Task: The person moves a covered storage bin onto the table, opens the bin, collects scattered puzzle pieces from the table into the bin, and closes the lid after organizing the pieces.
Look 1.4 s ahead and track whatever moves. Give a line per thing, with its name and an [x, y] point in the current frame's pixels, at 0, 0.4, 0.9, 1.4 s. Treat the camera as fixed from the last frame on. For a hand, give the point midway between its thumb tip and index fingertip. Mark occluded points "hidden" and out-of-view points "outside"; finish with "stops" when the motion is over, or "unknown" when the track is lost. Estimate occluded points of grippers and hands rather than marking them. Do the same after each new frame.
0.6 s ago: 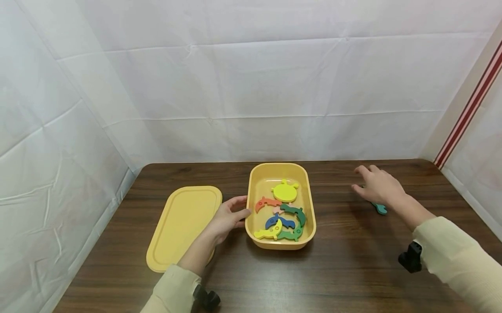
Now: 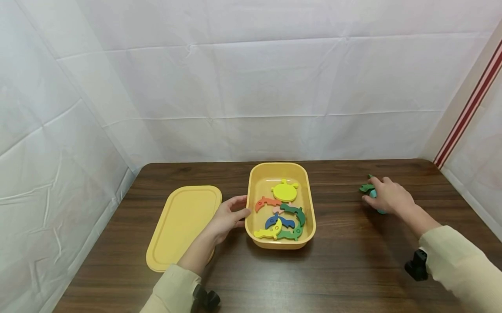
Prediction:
right hand: [355, 187] [358, 193] [357, 195] [357, 197]

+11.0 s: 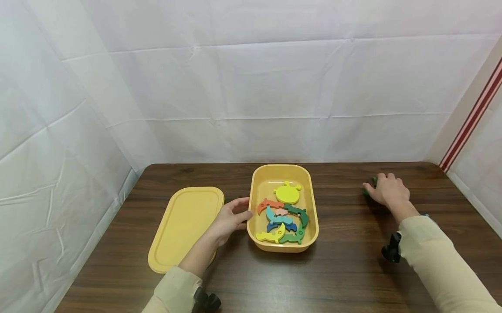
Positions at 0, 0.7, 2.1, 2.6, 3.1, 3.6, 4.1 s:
green animal puzzle piece: [374, 182] [374, 182] [367, 191] [367, 192] [365, 189] [358, 189] [349, 186]
right hand: [361, 179] [361, 182] [356, 189] [355, 190] [354, 188] [348, 189] [337, 187]

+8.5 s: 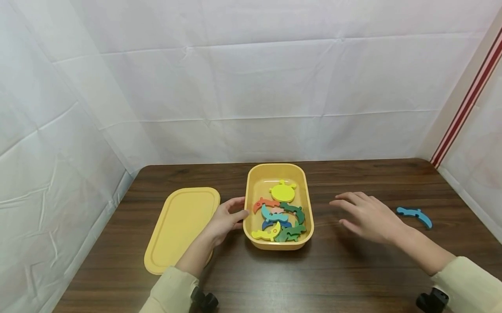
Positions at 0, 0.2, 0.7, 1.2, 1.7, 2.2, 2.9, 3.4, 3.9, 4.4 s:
sky blue animal puzzle piece: [416, 214] [416, 214] [416, 214] [416, 214] [416, 214] [410, 213] [407, 212] [405, 211] [393, 207] [378, 203]
right hand: [326, 210] [335, 209] [354, 206] [373, 205] [385, 207] [391, 209] [393, 210] [393, 210] [383, 205] [371, 202]

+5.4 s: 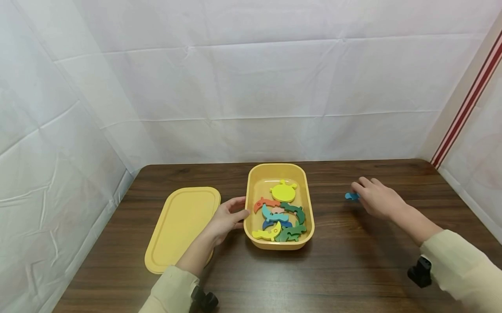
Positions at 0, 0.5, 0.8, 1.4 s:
sky blue animal puzzle piece: [355, 197] [345, 192] [337, 190] [318, 188]
right hand: [347, 195] [339, 190] [331, 187] [312, 184]

